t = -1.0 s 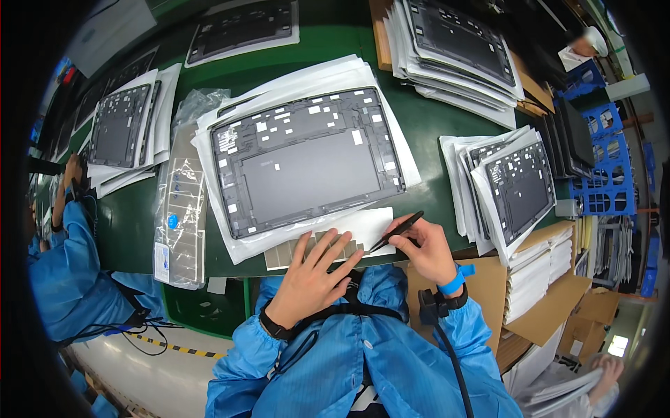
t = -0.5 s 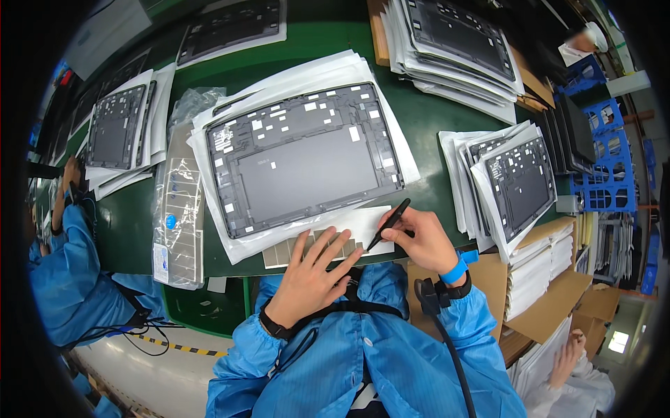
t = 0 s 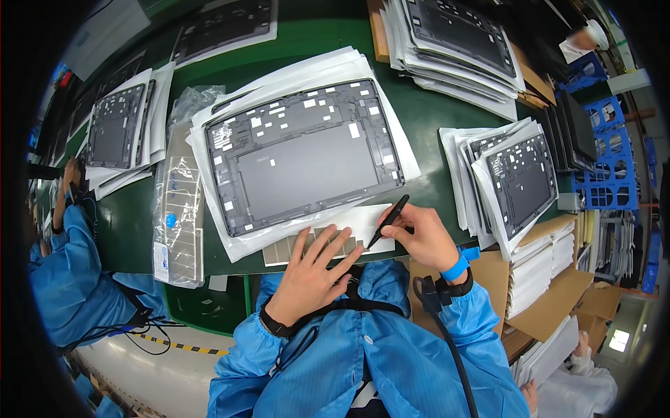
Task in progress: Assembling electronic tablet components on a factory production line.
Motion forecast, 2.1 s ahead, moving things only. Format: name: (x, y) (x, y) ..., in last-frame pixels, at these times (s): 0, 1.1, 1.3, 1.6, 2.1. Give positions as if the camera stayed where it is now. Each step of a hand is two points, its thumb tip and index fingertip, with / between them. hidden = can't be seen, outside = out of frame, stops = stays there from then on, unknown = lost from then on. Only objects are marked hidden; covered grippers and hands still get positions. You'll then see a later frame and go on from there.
black tweezers: (388, 220) (398, 232) (395, 231) (395, 233) (405, 226)
right hand: (385, 230)/(383, 220) (389, 235)/(392, 229) (387, 235)/(391, 229) (388, 235)/(392, 229) (399, 228)/(400, 222)

